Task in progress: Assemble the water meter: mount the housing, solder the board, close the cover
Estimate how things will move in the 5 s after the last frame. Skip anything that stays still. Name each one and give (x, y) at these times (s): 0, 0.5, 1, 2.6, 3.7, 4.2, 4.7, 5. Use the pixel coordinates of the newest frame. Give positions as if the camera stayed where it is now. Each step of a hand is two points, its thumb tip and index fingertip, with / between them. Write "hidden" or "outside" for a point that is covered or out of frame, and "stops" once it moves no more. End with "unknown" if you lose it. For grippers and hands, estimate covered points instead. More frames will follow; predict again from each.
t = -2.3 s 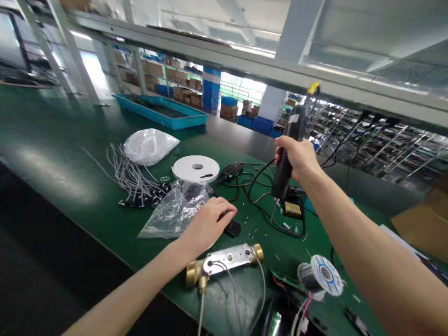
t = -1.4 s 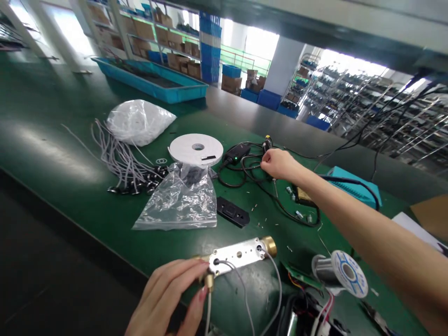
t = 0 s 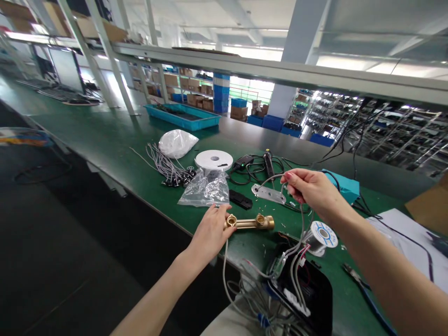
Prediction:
silver metal plate: (269, 194) (271, 200) (276, 203) hidden outside outside (409, 297) (415, 323)
pair of grey sensor cables: (290, 185) (308, 177) (319, 188) hidden hidden hidden (443, 174) outside
brass meter pipe body: (247, 223) (273, 228) stops
left hand: (232, 226)/(235, 212) (267, 204)/(264, 188) (272, 201)/(277, 204) unknown
right hand: (284, 173)/(282, 183) (298, 167)/(294, 182) (311, 176)/(303, 192) unknown

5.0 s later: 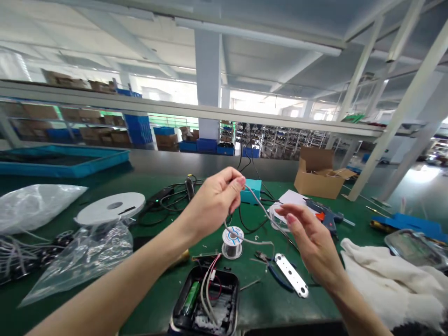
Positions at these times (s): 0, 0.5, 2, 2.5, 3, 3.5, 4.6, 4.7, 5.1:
pair of grey sensor cables: (252, 210) (243, 241) (240, 281) (239, 287) (242, 286) (242, 288) (259, 289) (258, 286) (238, 280)
left hand: (247, 180)/(244, 192) (239, 197)/(239, 203) (236, 267)/(238, 270) (238, 268)/(238, 272) (238, 269)/(241, 274) (240, 285)/(247, 283) (248, 291)/(263, 283) (247, 287)/(262, 280) (233, 264)/(233, 267)
right hand: (288, 218)/(282, 211) (247, 233)/(239, 254) (256, 303)/(246, 309) (247, 302)/(247, 310) (251, 305)/(250, 317) (255, 296)/(249, 302) (260, 294)/(258, 305) (259, 295)/(256, 303) (248, 293)/(243, 288)

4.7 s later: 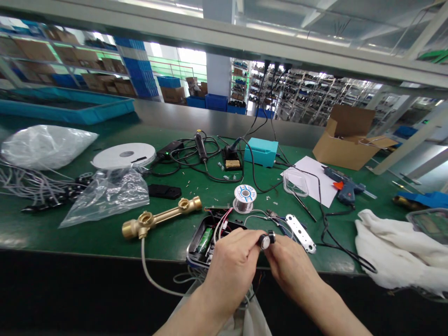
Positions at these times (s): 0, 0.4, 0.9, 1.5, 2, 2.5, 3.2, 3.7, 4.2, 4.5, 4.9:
pair of grey sensor cables: (268, 240) (250, 234) (246, 237) (245, 241) (250, 229) (269, 227) (285, 213) (295, 206) (273, 207) (281, 210) (282, 211)
left hand: (259, 240)/(275, 237) (246, 219)/(246, 222) (238, 223)/(244, 221) (241, 225)/(238, 228) (239, 220)/(244, 217) (281, 215)/(282, 229) (281, 212)/(283, 217) (302, 227)/(297, 226) (274, 193)/(273, 192) (282, 209)/(286, 203) (287, 222)/(291, 218)
right hand: (268, 246)/(263, 251) (261, 246)/(254, 241) (256, 250)/(251, 245) (256, 255)/(250, 251) (265, 245)/(257, 234) (290, 207)/(281, 188) (301, 190)/(300, 182) (304, 182)/(303, 175) (289, 221)/(279, 210) (279, 218)/(278, 209) (276, 213)/(277, 203)

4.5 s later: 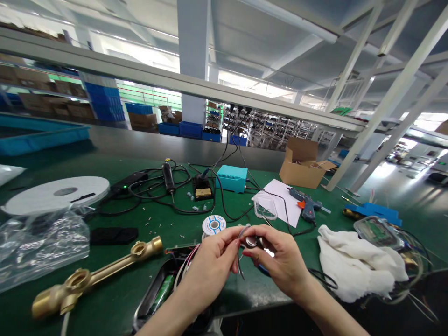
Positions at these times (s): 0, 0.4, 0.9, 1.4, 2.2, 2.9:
pair of grey sensor cables: (246, 242) (246, 242) (239, 240) (237, 257) (246, 241) (250, 244)
left hand: (246, 241)/(251, 233) (251, 254)/(256, 248) (240, 238)/(241, 251) (237, 273)/(233, 273) (250, 241)/(247, 240) (252, 239)/(252, 250)
right hand: (244, 251)/(242, 240) (240, 246)/(240, 235) (246, 238)/(245, 240) (248, 268)/(237, 274) (251, 244)/(252, 243) (253, 241)/(253, 233)

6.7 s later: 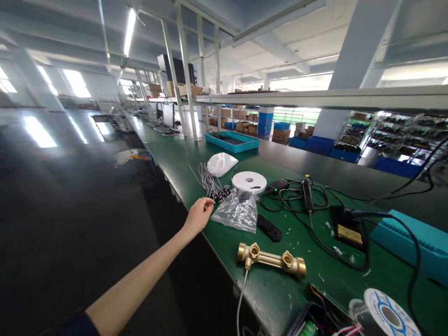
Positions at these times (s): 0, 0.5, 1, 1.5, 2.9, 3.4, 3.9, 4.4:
left hand: (218, 203)/(217, 201) (233, 190)/(231, 182) (264, 260)/(258, 258) (259, 255)/(255, 260) (233, 188)/(232, 191) (233, 183)/(233, 178) (242, 190)/(239, 192) (238, 209)/(238, 207)

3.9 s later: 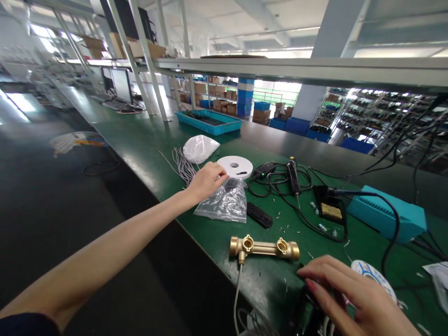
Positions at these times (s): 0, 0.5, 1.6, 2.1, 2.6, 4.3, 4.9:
clear plastic bag of small parts: (225, 203) (225, 203) (227, 200) (229, 186) (225, 191) (224, 188) (223, 188)
left hand: (228, 179)/(226, 181) (226, 201)/(226, 198) (218, 210)/(216, 213) (221, 199)/(228, 194) (237, 191)/(237, 185) (236, 189)/(234, 182) (229, 186)/(224, 187)
right hand: (311, 289)/(299, 287) (296, 285)/(283, 288) (282, 273)/(273, 277) (278, 266)/(270, 270) (279, 264)/(270, 268) (286, 266)/(277, 267) (285, 267)/(276, 268)

